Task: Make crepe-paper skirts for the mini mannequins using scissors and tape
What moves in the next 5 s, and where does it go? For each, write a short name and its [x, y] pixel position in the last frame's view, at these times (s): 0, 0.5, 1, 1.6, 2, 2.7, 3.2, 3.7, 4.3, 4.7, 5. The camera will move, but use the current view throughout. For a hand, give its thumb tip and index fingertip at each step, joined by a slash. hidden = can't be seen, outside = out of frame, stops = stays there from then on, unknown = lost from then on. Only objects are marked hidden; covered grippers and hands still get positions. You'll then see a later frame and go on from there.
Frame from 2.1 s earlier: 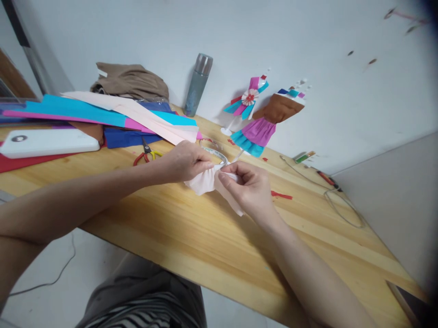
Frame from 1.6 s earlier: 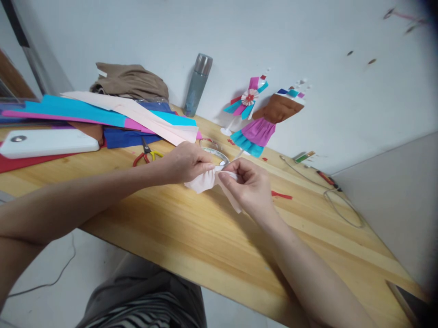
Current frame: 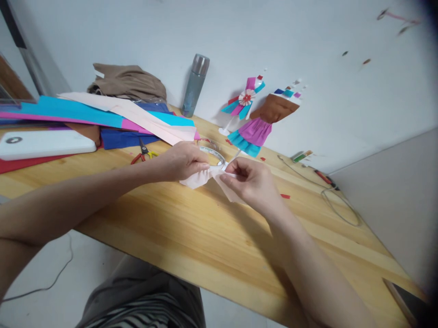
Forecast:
pale pink pleated crepe-paper strip: [212, 175] [212, 176] [212, 176] [213, 175] [215, 178] [211, 180] [220, 158] [213, 158] [204, 184] [208, 178] [205, 177]
white tape roll: [211, 158] [210, 157] [211, 158] [212, 157] [213, 159] [220, 166] [222, 159] [224, 153] [213, 160] [209, 155] [212, 155]
left hand: [207, 164]/[197, 173] [208, 164]/[197, 172] [208, 164]/[199, 172] [209, 164]/[198, 172] [209, 168]/[201, 178] [209, 162]/[203, 172] [195, 127]/[195, 143] [217, 172]/[212, 181] [207, 166]/[205, 172] [205, 163]/[195, 170] [207, 162]/[197, 173]
right hand: [222, 175]/[229, 179] [221, 174]/[223, 178] [223, 170]/[228, 176] [220, 173]/[225, 179] [217, 175]/[229, 180] [220, 176]/[220, 176] [230, 161]/[233, 166] [225, 161]/[229, 165] [218, 175]/[216, 174] [221, 172]/[224, 171] [216, 175]/[218, 181]

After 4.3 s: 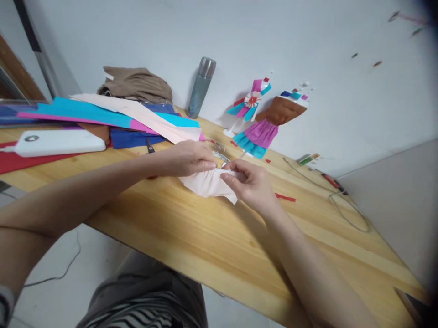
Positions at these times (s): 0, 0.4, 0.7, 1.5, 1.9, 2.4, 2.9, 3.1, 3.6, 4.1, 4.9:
pale pink pleated crepe-paper strip: [209, 183] [214, 178] [210, 177] [226, 181] [218, 184] [220, 187] [217, 188] [217, 187] [220, 183] [218, 184] [231, 266]
white tape roll: [218, 160] [214, 155] [218, 155] [225, 156] [225, 158] [223, 162] [222, 164] [222, 164] [221, 160] [223, 160] [257, 221]
left hand: [213, 165]/[211, 171] [210, 163]/[201, 170] [213, 162]/[203, 172] [215, 164]/[205, 174] [220, 170]/[209, 178] [216, 175]/[204, 182] unknown
right hand: [223, 175]/[221, 174] [226, 172]/[229, 171] [222, 175]/[223, 181] [244, 166]/[234, 170] [233, 178]/[226, 170] [237, 183]/[228, 182] [234, 184]/[229, 188] [233, 184]/[227, 185] [234, 175]/[232, 175] [250, 167]/[257, 169] [247, 183]/[242, 187]

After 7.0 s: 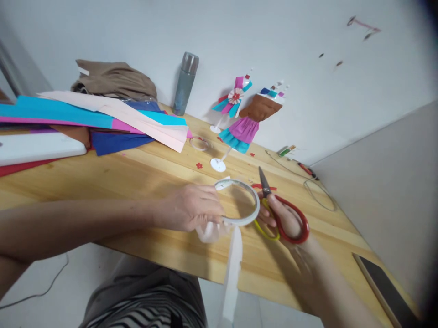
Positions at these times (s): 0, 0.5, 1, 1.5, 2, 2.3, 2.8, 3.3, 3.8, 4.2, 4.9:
pale pink pleated crepe-paper strip: [222, 236] [227, 199] [213, 190] [201, 193] [202, 191] [202, 188] [198, 187] stops
white tape roll: [235, 201] [223, 170] [213, 168] [205, 176] [207, 172] [207, 169] [201, 160] [202, 162] [201, 162] [199, 162] [202, 163]
scissors with red and yellow handles: [275, 210] [240, 210] [211, 211] stops
left hand: [224, 218]/[216, 224] [215, 178]/[205, 190] [207, 172]/[192, 181] [198, 177]/[186, 182] [199, 175]/[187, 180] [201, 173]/[189, 179] [205, 173]/[192, 179] [203, 168]/[194, 177] [204, 170]/[194, 177] [203, 170]/[193, 176] [201, 167]/[190, 179]

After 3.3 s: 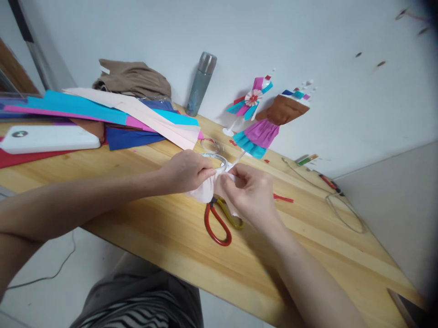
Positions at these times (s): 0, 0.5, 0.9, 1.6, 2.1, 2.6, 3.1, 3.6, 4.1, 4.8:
right hand: [225, 177]/[229, 186] [223, 176]/[224, 185] [221, 178]/[223, 187] [221, 174]/[222, 181] [218, 176]/[217, 184] [219, 175]/[219, 182] [217, 177]/[219, 182] [221, 176]/[227, 182] stops

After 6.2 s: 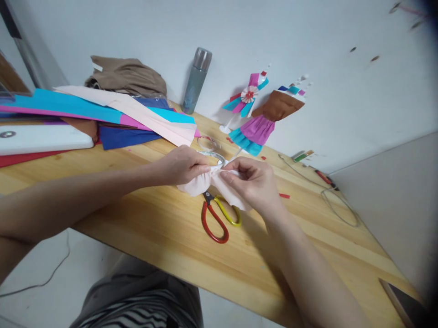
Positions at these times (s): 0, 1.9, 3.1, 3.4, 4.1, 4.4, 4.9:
pale pink pleated crepe-paper strip: [211, 181] hidden [205, 180] [203, 188] [207, 182] stops
left hand: [209, 168]/[194, 177] [221, 172]/[222, 172] [209, 148]/[206, 157] unknown

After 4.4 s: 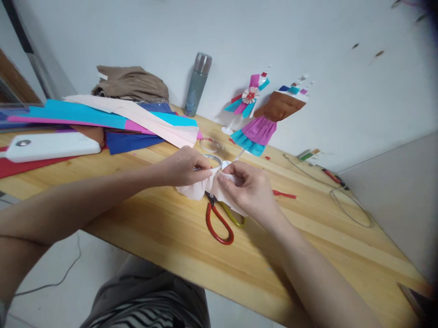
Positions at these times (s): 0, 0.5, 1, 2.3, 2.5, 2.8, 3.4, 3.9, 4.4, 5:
left hand: [209, 171]/[194, 177] [208, 171]/[194, 176] [209, 172]/[194, 177] [211, 179]/[197, 186] [210, 175]/[196, 181] [211, 172]/[199, 179] [212, 171]/[202, 178] [214, 173]/[203, 181] [212, 177]/[205, 186] [210, 176]/[210, 181]
right hand: [221, 177]/[224, 181] [219, 177]/[220, 181] [219, 176]/[219, 180] [218, 178]/[231, 183] [221, 176]/[229, 180] [222, 174]/[225, 178] [222, 174]/[226, 177] [222, 174]/[231, 177] [222, 176]/[234, 178] [220, 184]/[222, 181]

